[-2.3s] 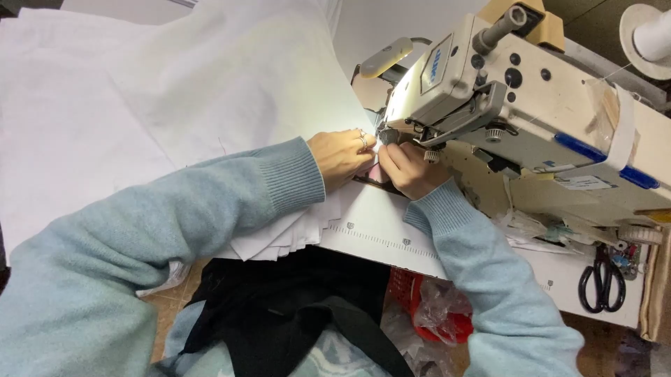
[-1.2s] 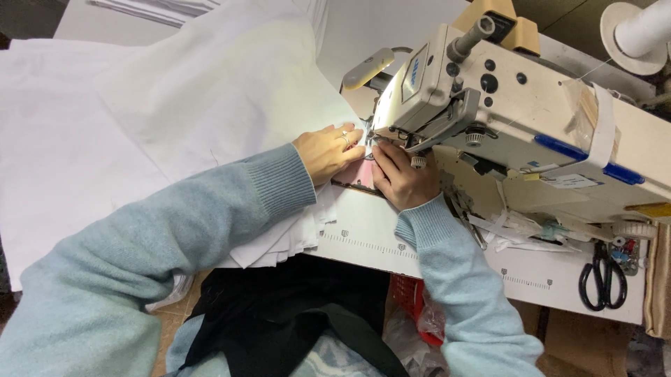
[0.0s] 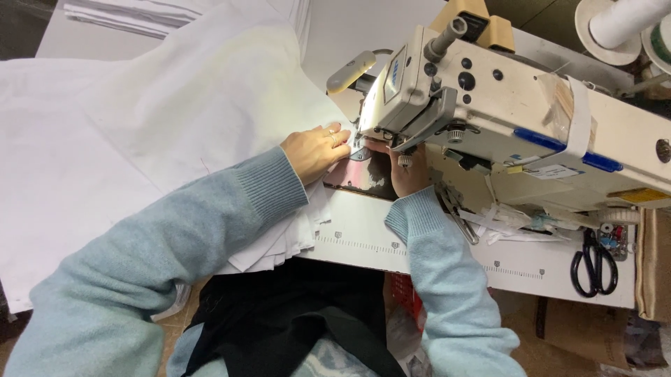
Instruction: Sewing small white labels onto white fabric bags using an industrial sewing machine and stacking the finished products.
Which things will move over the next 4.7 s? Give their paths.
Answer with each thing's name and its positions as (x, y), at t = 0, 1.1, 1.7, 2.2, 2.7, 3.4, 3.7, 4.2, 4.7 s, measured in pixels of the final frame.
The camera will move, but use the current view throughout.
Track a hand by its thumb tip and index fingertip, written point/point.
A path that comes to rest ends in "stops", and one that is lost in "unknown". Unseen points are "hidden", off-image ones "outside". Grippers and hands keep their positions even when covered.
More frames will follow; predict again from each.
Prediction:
white fabric bag marked 24: (215, 110) (238, 144) outside outside outside stops
white fabric bag marked 23: (84, 157) (84, 157) (84, 157) (84, 157) (84, 157) (72, 225) outside (201, 155) (212, 149)
white label loop: (367, 145) outside outside outside outside outside hidden hidden hidden
left hand: (341, 154)/(343, 151) (165, 73)/(149, 57) outside outside outside (167, 95)/(173, 50) outside/(3, 7) (337, 156)/(343, 146) (335, 173)/(351, 150)
right hand: (393, 140)/(367, 140) (325, 191)/(322, 172) outside outside (248, 21)/(259, 9) (223, 102)/(230, 98) (278, 176)/(291, 177) (356, 173)/(363, 160) (358, 168)/(366, 156)

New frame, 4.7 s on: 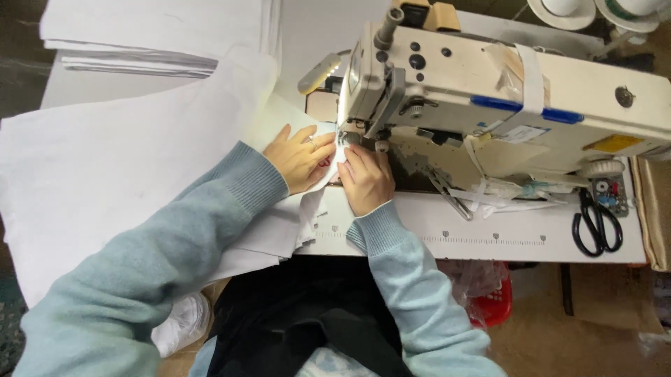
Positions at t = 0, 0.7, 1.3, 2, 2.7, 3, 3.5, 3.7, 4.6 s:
white fabric bag marked 23: (194, 157) (227, 157) (227, 157) (227, 157) (227, 157) (227, 157) (227, 157) (227, 157) (210, 153)
white label loop: hidden (462, 195) (444, 212) (400, 224) (390, 239) (385, 250) (388, 231) (386, 213) (344, 154)
left hand: (322, 174)/(334, 150) (358, 254)/(366, 235) (418, 219)/(432, 204) (391, 224)/(383, 174) (385, 232)/(369, 171) (384, 235)/(368, 170) (379, 220)/(360, 165) (376, 215)/(359, 175) (335, 168)/(332, 165)
right hand: (341, 164)/(347, 152) (464, 194)/(467, 191) (455, 212)/(460, 203) (402, 217)/(408, 219) (399, 229)/(400, 219) (394, 238)/(397, 235) (405, 231)/(396, 206) (385, 217)/(389, 207) (345, 154)/(345, 152)

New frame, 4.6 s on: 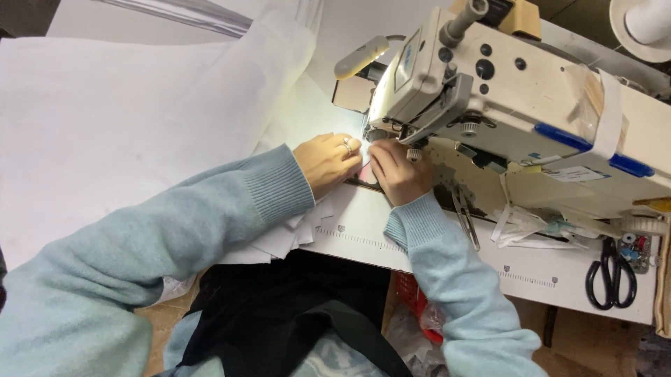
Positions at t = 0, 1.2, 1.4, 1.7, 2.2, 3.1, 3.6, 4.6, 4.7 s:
white fabric bag marked 23: (225, 120) (226, 112) (229, 114) (231, 112) (228, 117) (220, 114) (236, 135) outside outside
white label loop: (369, 151) (367, 148) (368, 149) (368, 148) (376, 140) outside stops
left hand: (357, 164)/(354, 159) (347, 156)/(360, 142) (348, 159)/(360, 145) (349, 159)/(361, 146) (349, 151)/(358, 141) (352, 149)/(359, 140) (245, 62)/(222, 38) outside outside
right hand: (371, 151)/(372, 150) (374, 157)/(367, 148) (372, 156)/(366, 146) (373, 157)/(366, 147) (395, 135)/(375, 130) (393, 157)/(386, 151) (338, 189)/(335, 175) outside outside

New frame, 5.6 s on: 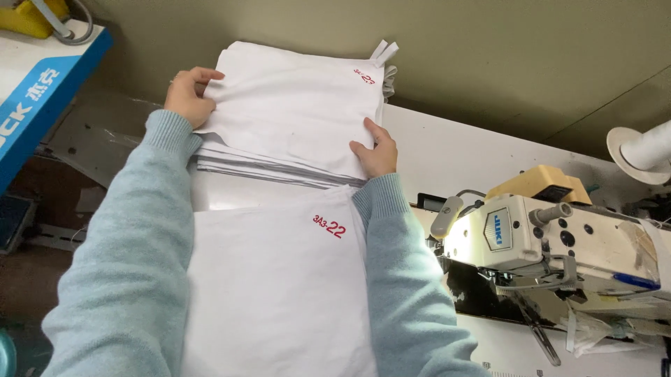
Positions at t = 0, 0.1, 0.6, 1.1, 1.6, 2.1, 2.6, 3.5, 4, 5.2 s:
white fabric bag marked 23: (294, 105) (294, 107) (300, 133) stops
white fabric bag marked 22: (278, 288) (278, 288) (250, 309) (261, 302) (276, 362) (312, 285) (337, 284) outside stops
white label loop: hidden hidden hidden hidden hidden hidden hidden (563, 294) outside outside
left hand: (206, 106)/(220, 79) (206, 108)/(224, 87) (212, 145)/(208, 113) (253, 325)/(250, 258) (265, 252)/(276, 247) (411, 267)/(412, 258) (419, 299)/(429, 268) outside (506, 368)/(508, 350) outside/(481, 323)
right hand: (352, 143)/(366, 121) (353, 143)/(365, 121) (356, 213)/(360, 206) (340, 220)/(348, 214) (417, 376)/outside (432, 287)/(448, 283) (430, 277)/(437, 266) (571, 301)/(568, 311) outside outside

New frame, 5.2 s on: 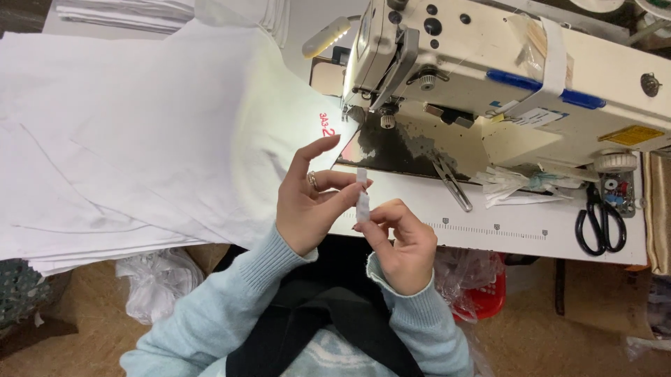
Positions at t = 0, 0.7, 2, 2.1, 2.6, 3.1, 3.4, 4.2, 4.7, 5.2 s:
white fabric bag marked 22: (210, 126) (210, 126) (210, 126) (210, 126) (210, 126) (204, 122) (197, 114) (195, 102) (199, 105) (201, 107)
white label loop: (362, 199) (368, 199) (352, 247) (352, 247) (364, 206) (367, 153) (352, 119) (339, 114) (339, 113) (338, 104)
left hand: (362, 189)/(337, 140) (360, 199)/(367, 198) (357, 220)/(338, 195) (358, 220)/(338, 194) (358, 193)/(342, 201) (334, 147)/(332, 145) (336, 143)/(333, 145) (330, 143)/(333, 143) (328, 154)/(338, 138) (325, 139)/(341, 121)
right hand: (361, 220)/(366, 221) (367, 214)/(369, 217) (373, 239)/(365, 226) (377, 246)/(366, 226) (367, 195)/(356, 193) (368, 157)/(373, 154) (359, 128)/(359, 124) (351, 136)/(350, 130) (349, 138)/(348, 128) (348, 135)/(343, 117)

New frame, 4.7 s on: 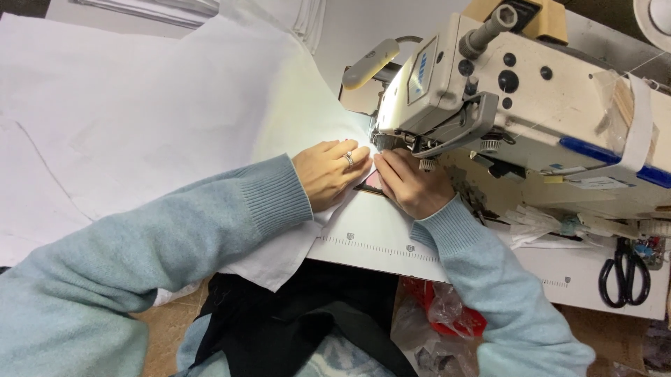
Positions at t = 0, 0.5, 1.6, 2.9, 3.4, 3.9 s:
white fabric bag marked 22: (220, 131) (220, 128) (218, 131) (232, 151) outside outside
white label loop: (375, 153) (375, 142) (390, 139) (388, 165) stops
left hand: (352, 180)/(365, 164) (349, 161)/(369, 142) (351, 147)/(362, 140) (154, 88)/(110, 98) outside outside
right hand: (379, 174)/(379, 161) (378, 168)/(375, 147) (408, 143)/(394, 130) (308, 242)/(319, 219) outside outside

